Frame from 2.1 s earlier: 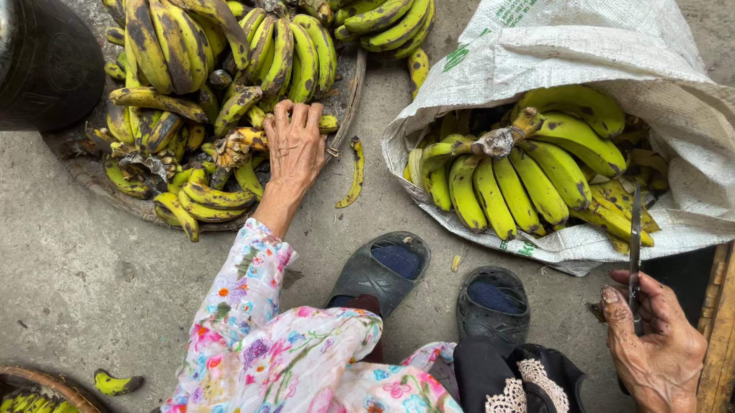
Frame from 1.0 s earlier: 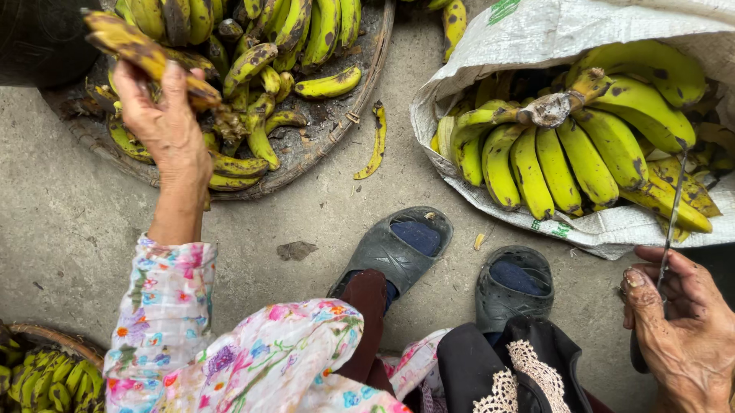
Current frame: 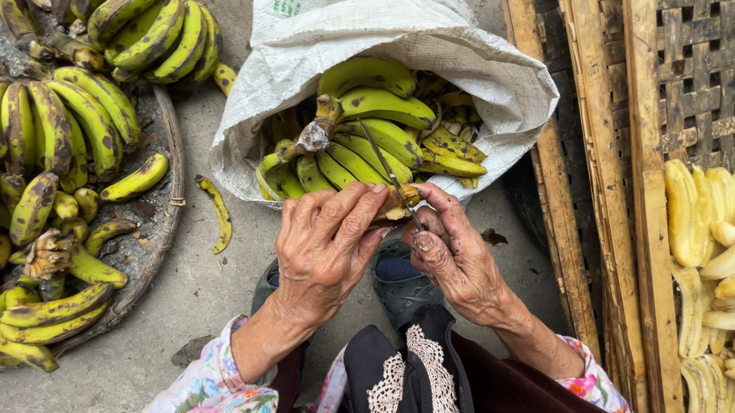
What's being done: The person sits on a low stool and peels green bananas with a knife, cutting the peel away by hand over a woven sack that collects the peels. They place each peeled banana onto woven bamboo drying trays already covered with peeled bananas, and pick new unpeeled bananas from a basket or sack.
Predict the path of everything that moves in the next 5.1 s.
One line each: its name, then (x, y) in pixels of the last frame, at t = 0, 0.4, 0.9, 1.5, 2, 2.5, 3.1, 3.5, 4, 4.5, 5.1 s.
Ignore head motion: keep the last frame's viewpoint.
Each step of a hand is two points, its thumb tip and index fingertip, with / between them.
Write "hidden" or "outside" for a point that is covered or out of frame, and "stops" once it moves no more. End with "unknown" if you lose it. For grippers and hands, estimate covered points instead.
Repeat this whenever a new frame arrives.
black-handled knife: (400, 193) (425, 188) (438, 209) (477, 219) (519, 228) (541, 264) (413, 202) (461, 202) (527, 180) (560, 158) (401, 252)
ripe yellow banana: (388, 203) (394, 221) (384, 225) (425, 215) (422, 228) (409, 224) (391, 201) (402, 215) (403, 212) (377, 211) (355, 183)
yellow-brown banana peel: hidden hidden hidden hidden hidden hidden hidden hidden (438, 197) (514, 155) (452, 119)
left hand: (380, 233)/(378, 188) (397, 241)/(390, 193) (373, 202)/(385, 181) (428, 233)/(424, 191) (416, 221)/(413, 190) (421, 212)/(418, 188) (409, 194)/(396, 152) (434, 234)/(416, 165) (414, 231)/(405, 172) (363, 199)/(386, 163) (329, 156)/(327, 127)
right hand: (424, 241)/(417, 189) (439, 220)/(420, 199) (454, 247)/(438, 227) (480, 264)/(477, 232) (446, 243)/(475, 234) (447, 259)/(482, 258) (404, 242)/(409, 213) (426, 234)/(424, 227) (459, 215)/(452, 210) (537, 168)/(523, 139) (430, 282)/(423, 250)

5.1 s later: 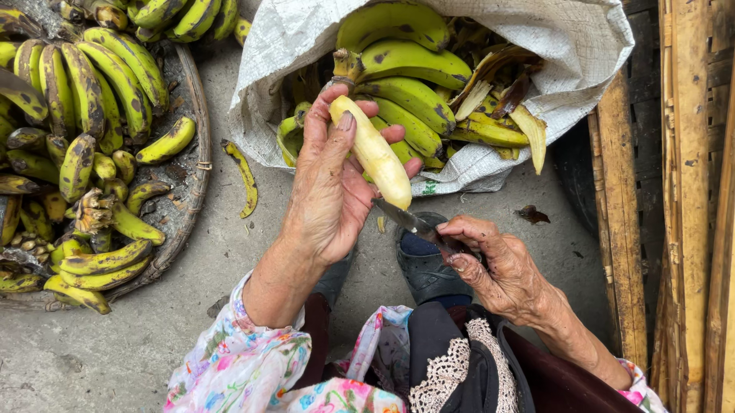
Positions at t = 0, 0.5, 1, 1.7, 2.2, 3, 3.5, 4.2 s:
black-handled knife: (423, 228) (410, 232) (395, 231) (401, 184) (419, 166) (679, 122) outside outside
ripe yellow banana: (372, 151) (392, 175) (395, 193) (413, 210) (397, 219) (653, 186) outside outside
left hand: (343, 121)/(344, 88) (374, 139)/(379, 111) (361, 129)/(381, 144) (366, 134)/(415, 155) (428, 188)/(429, 148) (357, 182)/(363, 137) (318, 178)/(318, 148) (359, 172)/(359, 141)
right hand: (453, 263)/(447, 227) (440, 256)/(441, 224) (431, 257)/(437, 227) (443, 224)/(447, 199) (451, 205)/(462, 171) (603, 197)/(627, 135) outside outside

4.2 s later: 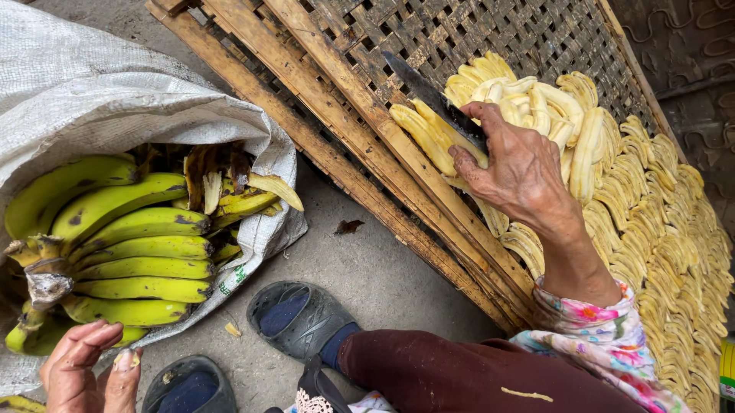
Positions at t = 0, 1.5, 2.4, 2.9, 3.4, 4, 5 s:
black-handled knife: (450, 112) (222, 220) (248, 180) (204, 189) (190, 234) (223, 227) (231, 205)
ripe yellow banana: (446, 135) (417, 143) stops
bunch of green bananas: (115, 252) (126, 248) (77, 290) (18, 306) stops
green banana: hidden hidden (216, 223) (159, 232) (174, 250) (203, 269) (195, 274)
green banana: hidden hidden (216, 251) (198, 234) (162, 213) stops
left hand: (142, 311)/(123, 285) (101, 250)/(41, 241) (64, 266)/(22, 256) (166, 258)/(123, 215) (195, 269)/(143, 233) (227, 284)/(181, 252) (218, 292)/(173, 242)
right hand: (456, 152)/(469, 107) (239, 254)/(230, 207) (239, 233)/(222, 207) (218, 226)/(192, 188) (234, 265)/(204, 201) (237, 242)/(222, 223) (225, 263)/(217, 245)

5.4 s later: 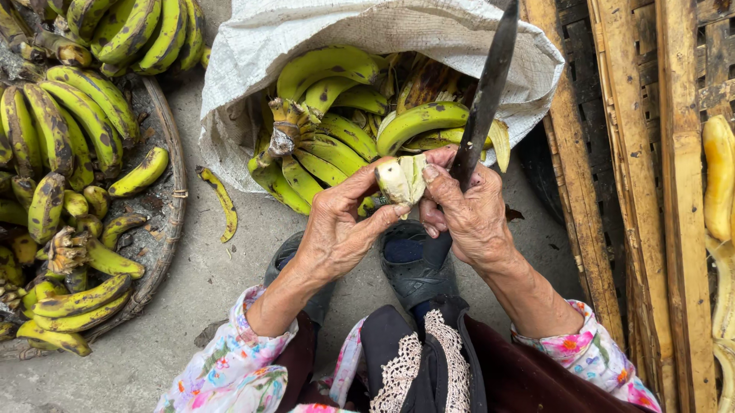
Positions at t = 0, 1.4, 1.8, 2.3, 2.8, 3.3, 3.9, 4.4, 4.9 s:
black-handled knife: (477, 126) (433, 140) (436, 169) (450, 78) (358, 214) (353, 206) (373, 200) (443, 172) (714, 355)
green banana: (393, 184) (377, 181) (372, 183) (313, 156) (304, 155) (348, 189) (375, 213) (391, 210) outside
green banana peel: (416, 178) (416, 115) stops
green banana peel: hidden hidden (396, 175) (424, 67) (393, 83) stops
left hand: (410, 212)/(405, 163) (392, 199)/(393, 150) (386, 188)/(371, 139) (273, 122)/(287, 88) (245, 118)/(267, 90) (308, 142)/(333, 133) (338, 128)/(385, 147) (396, 168)/(397, 153) (402, 157)/(401, 116)
right hand: (432, 171)/(422, 166) (409, 190)/(406, 187) (407, 192)/(416, 180) (456, 139)/(468, 98) (397, 238)/(384, 210) (390, 232)/(385, 207) (389, 234)/(404, 202) (427, 219)/(457, 171) outside

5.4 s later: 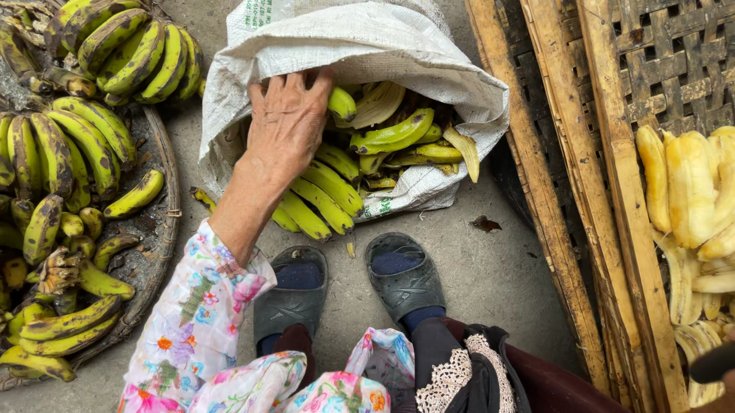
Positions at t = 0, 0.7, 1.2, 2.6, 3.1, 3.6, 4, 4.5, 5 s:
black-handled knife: (714, 363) (422, 188) (377, 220) (380, 204) (397, 184) (412, 179) (476, 149) (337, 245) (333, 242)
green banana: (324, 94) (301, 124) (380, 200) (341, 193) (355, 223) (361, 234) (317, 237) (270, 199) (286, 212)
green banana peel: hidden hidden hidden hidden hidden (372, 217) (390, 168) (343, 142) (343, 142)
left hand: (315, 111)/(326, 76) (332, 134)/(314, 96) (378, 220)/(380, 176) (341, 205)/(334, 155) (370, 236)/(358, 167) (370, 233)/(355, 191) (337, 220)/(336, 186) (223, 166)/(242, 154) (243, 175)/(266, 174)
right hand: (732, 289)/outside (449, 239)/(446, 183) (400, 246)/(408, 186) (376, 235)/(380, 186) (382, 224)/(395, 201) (379, 236)/(398, 205) (416, 183)/(440, 151) (368, 267)/(346, 240) (365, 259)/(351, 237)

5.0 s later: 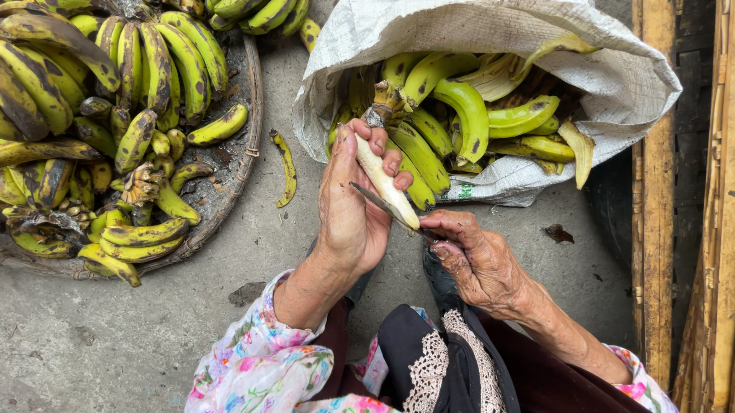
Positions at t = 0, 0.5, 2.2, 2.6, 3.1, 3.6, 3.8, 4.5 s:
black-handled knife: (408, 220) (397, 205) hidden (734, 318) (543, 192) (556, 187) (561, 193) (596, 163)
green banana: hidden hidden (502, 119) (506, 142) (511, 178) (496, 190) (468, 145) (469, 141)
green banana: (385, 181) (406, 205) hidden hidden hidden hidden hidden hidden
left hand: (342, 132)/(365, 136) (361, 147)/(391, 159) (484, 141)/(516, 95) (508, 157)/(510, 109) (513, 202)/(528, 154) (516, 215)/(511, 164) (499, 167)/(494, 134) (494, 162)/(499, 132)
right hand: (437, 245)/(428, 219) (431, 233)/(431, 208) outside (731, 308)/outside (551, 228)/(577, 170) (575, 218)/(556, 191) (577, 228)/(571, 204) (530, 199)/(550, 191)

